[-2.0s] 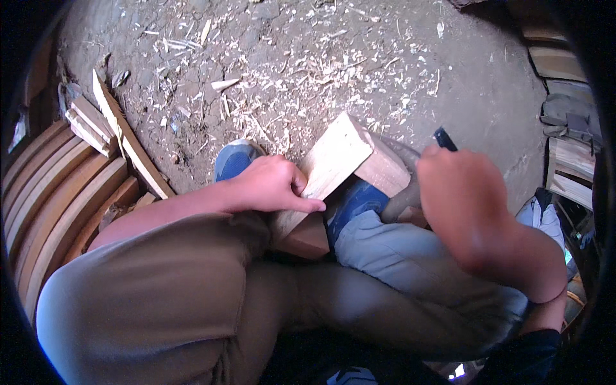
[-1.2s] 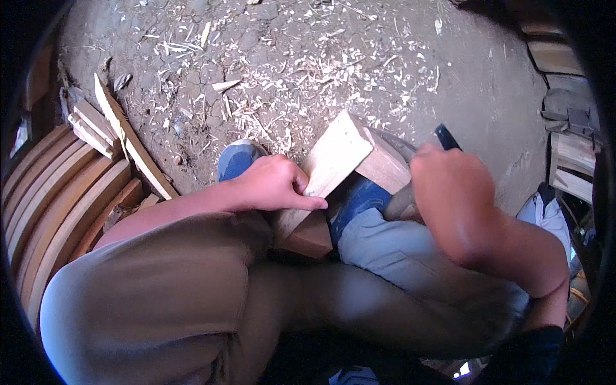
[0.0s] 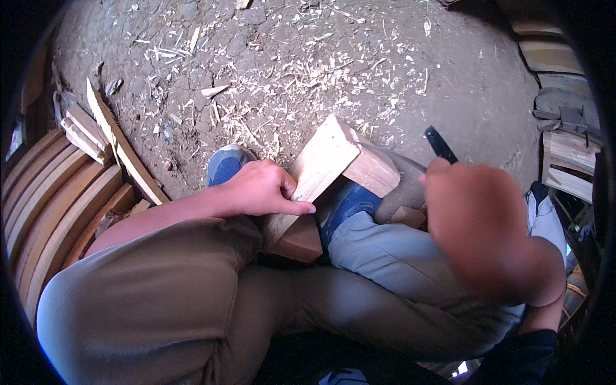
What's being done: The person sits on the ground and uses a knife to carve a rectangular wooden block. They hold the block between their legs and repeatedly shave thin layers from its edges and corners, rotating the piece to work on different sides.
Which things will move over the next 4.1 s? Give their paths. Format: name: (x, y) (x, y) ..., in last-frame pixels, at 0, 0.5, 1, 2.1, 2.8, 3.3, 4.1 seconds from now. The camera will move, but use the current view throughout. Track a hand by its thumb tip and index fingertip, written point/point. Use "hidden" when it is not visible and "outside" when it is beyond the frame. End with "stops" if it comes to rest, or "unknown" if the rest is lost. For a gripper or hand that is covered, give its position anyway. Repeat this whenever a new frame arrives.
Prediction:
small wooden stool (block with two legs): (317, 180) (313, 182) (312, 179) (309, 182) (310, 183) (306, 185) (306, 187)
curved carving knife with wooden handle: (416, 166) (408, 169) (464, 93) (433, 164) (405, 155) (405, 149) (434, 70)
left hand: (309, 213)/(277, 205) (305, 212)/(276, 204) (317, 191)/(313, 129) (318, 179)/(287, 162) (316, 205)/(281, 195) (316, 206)/(280, 198) (327, 177)/(338, 133)
right hand: (427, 187)/(440, 194) (430, 193)/(436, 194) (478, 108)/(491, 118) (451, 174)/(454, 169) (438, 172)/(444, 152) (421, 159)/(432, 153) (456, 80)/(469, 77)

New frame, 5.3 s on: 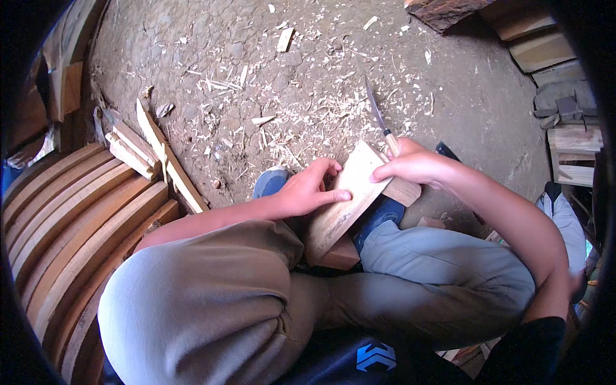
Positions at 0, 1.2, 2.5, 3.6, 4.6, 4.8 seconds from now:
small wooden stool (block with two legs): (345, 200) (352, 216) (353, 156) (349, 191) (344, 194) (339, 194)
curved carving knife with wooden handle: (382, 123) (434, 87) (416, 93) (400, 106) (394, 99) (387, 109)
left hand: (350, 200)/(336, 172) (350, 222)/(366, 183) (357, 150)/(352, 142) (341, 202)/(330, 193) (297, 180)/(312, 139) (289, 181)/(298, 137)
right hand: (374, 178)/(374, 164) (424, 127)/(433, 115) (408, 87)/(410, 106) (380, 119)/(382, 127) (397, 118)/(410, 128) (400, 115)/(412, 134)

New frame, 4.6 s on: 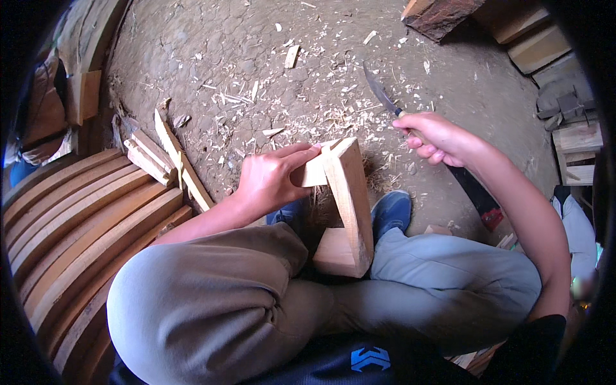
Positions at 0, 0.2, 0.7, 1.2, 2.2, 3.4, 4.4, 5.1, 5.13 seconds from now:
small wooden stool (block with two legs): (348, 200) (344, 200) (345, 189) stops
curved carving knife with wooden handle: (393, 108) (386, 117) (400, 133) (379, 140) (361, 139) (360, 145) (367, 139) stops
left hand: (304, 187)/(318, 148) (296, 188)/(305, 146) (307, 181)/(316, 143) (305, 180)/(306, 146) (304, 182)/(303, 149) (305, 182)/(306, 148) (307, 181)/(303, 150) (306, 180)/(295, 155) (306, 181)/(295, 156)
right hand: (397, 126)/(410, 135) (398, 122)/(411, 140) (408, 139)/(428, 149) (391, 146)/(393, 142) (383, 156)/(380, 156) (379, 160)/(377, 158) (399, 160)/(398, 155) (394, 146)/(395, 146) (392, 147)/(395, 148)

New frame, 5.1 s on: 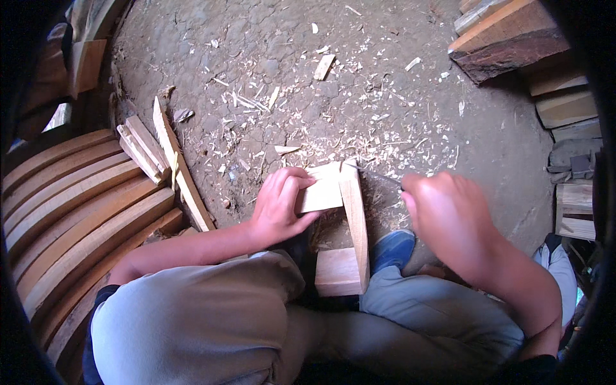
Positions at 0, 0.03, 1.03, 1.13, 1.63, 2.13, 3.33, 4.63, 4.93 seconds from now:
curved carving knife with wooden handle: (395, 183) (396, 185) (382, 194) (381, 198) (388, 193) (393, 203) (383, 203) (382, 206) (378, 196)
right hand: (424, 205)/(425, 204) (422, 205)/(425, 206) (397, 233)/(400, 226) (395, 231)/(397, 226) (391, 227)/(393, 224) (410, 231)/(410, 223) (394, 242)/(395, 223) (395, 233)/(393, 219) (390, 232)/(389, 221)

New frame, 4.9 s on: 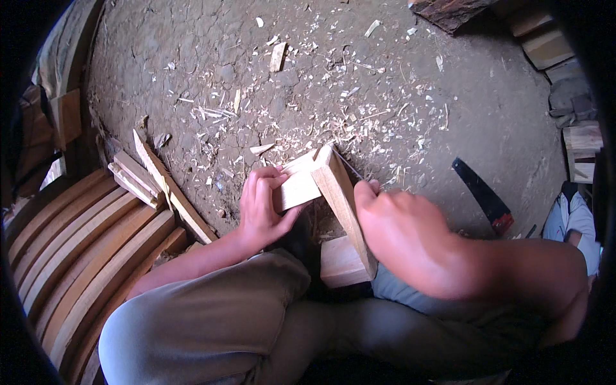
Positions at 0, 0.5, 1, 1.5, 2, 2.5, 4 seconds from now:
curved carving knife with wooden handle: (358, 176) (357, 174) (357, 171) (360, 173) (357, 168) (382, 150) (397, 128)
left hand: (301, 203)/(282, 176) (299, 201)/(281, 177) (302, 201)/(283, 176) (302, 200)/(283, 174) (304, 201)/(287, 174) (302, 204)/(286, 179) (301, 183)/(294, 168)
right hand: (379, 214)/(376, 202) (373, 206)/(370, 192) (372, 202)/(368, 188) (369, 204)/(368, 194) (375, 197)/(373, 186) (408, 163)/(409, 159) (419, 129)/(421, 125)

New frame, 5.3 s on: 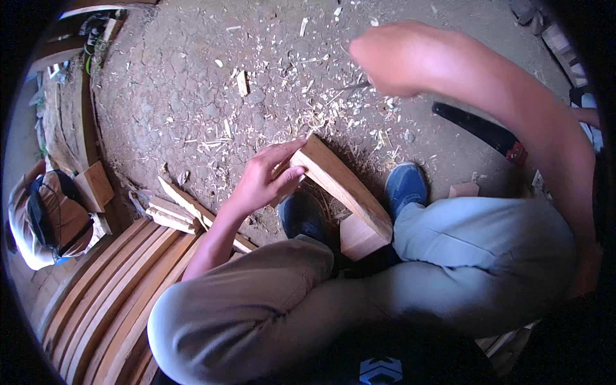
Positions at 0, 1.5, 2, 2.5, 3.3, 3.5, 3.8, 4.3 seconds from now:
small wooden stool (block with two legs): (345, 189) (303, 79) (290, 101) (289, 100) (289, 100) (289, 100) (287, 102) (295, 142)
curved carving knife with wooden handle: (358, 86) outside outside outside (445, 1) outside outside outside
left hand: (305, 166)/(307, 139) (269, 115)/(304, 87) (274, 106)/(259, 67) (242, 124)/(209, 100) (218, 113)/(188, 89) (258, 95)/(229, 51) (323, 107)/(310, 69) (314, 156)/(299, 131)
right hand: (403, 68)/(399, 67) (496, 12)/outside (474, 3)/outside (470, 4)/outside (471, 5)/outside (478, 8)/(473, 6) (473, 10)/(468, 16) (471, 15)/(456, 10)

